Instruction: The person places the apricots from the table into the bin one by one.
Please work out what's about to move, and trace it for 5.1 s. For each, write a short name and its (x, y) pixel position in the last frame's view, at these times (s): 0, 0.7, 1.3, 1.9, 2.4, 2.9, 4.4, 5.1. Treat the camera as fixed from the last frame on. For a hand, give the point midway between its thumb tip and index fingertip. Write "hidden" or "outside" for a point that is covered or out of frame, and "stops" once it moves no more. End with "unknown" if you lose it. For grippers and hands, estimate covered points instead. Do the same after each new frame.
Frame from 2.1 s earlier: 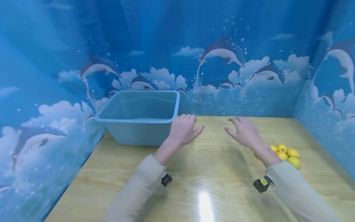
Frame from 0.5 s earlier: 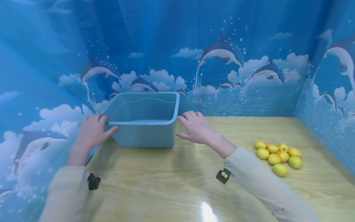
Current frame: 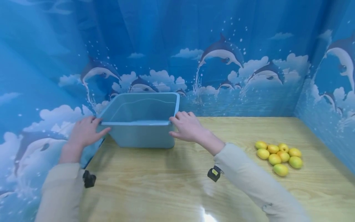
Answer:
light blue plastic bin: (141, 120) (141, 120) (145, 121) (154, 121) (162, 122) (169, 122) (190, 124) (198, 126)
left hand: (105, 123) (103, 124) (106, 126) (114, 128) (122, 128) (130, 129) (153, 132) (160, 134)
right hand: (169, 127) (169, 124) (173, 124) (183, 126) (192, 127) (202, 128) (228, 132) (238, 135)

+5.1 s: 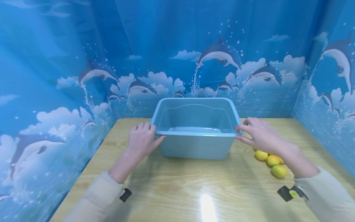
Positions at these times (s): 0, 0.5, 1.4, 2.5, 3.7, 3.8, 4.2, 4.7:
light blue plastic bin: (196, 128) (201, 130) (205, 132) stops
left hand: (158, 135) (163, 138) (167, 142) (174, 145) unknown
right hand: (236, 136) (243, 138) (251, 142) (253, 144) (282, 145) (287, 147) (294, 156) (294, 163)

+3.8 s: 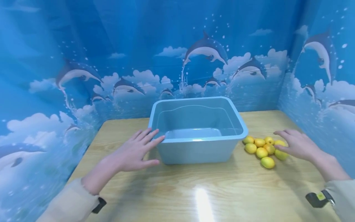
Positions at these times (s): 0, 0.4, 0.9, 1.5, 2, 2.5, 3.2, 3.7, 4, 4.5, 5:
greenish yellow apricot: (281, 154) (281, 154) (281, 154) (282, 155) (280, 149) (275, 143) (270, 127) (263, 114) (259, 105) (244, 94) (227, 90)
right hand: (274, 140) (280, 148) (281, 155) (279, 156) (278, 150) (274, 145) (270, 130) (263, 116) (258, 107) (243, 95) (227, 92)

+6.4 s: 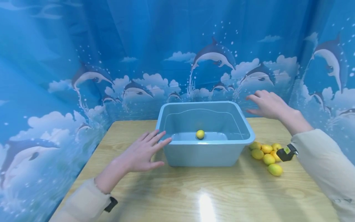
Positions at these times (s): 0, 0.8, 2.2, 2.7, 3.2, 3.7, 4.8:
yellow apricot: (257, 154) (257, 154) (257, 154) (256, 154) (257, 152) (262, 145) (266, 118)
right hand: (247, 106) (259, 129) (258, 155) (256, 155) (257, 153) (262, 146) (266, 120)

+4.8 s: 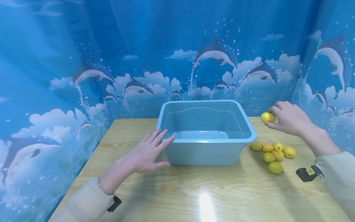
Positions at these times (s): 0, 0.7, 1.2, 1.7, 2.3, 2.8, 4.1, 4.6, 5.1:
yellow apricot: (268, 117) (258, 102) (247, 94) (236, 94) (225, 132) stops
right hand: (268, 119) (258, 103) (248, 96) (238, 95) (237, 98) (250, 108) (256, 138) (255, 146) (255, 147)

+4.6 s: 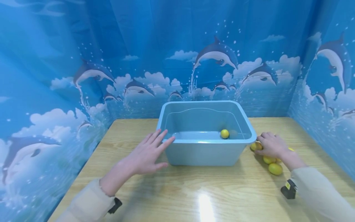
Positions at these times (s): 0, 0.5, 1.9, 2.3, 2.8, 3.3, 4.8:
yellow apricot: (256, 146) (256, 146) (263, 131) (263, 124) (260, 116) (256, 108) (235, 98)
right hand: (255, 147) (255, 148) (262, 133) (262, 126) (259, 118) (255, 109) (234, 100)

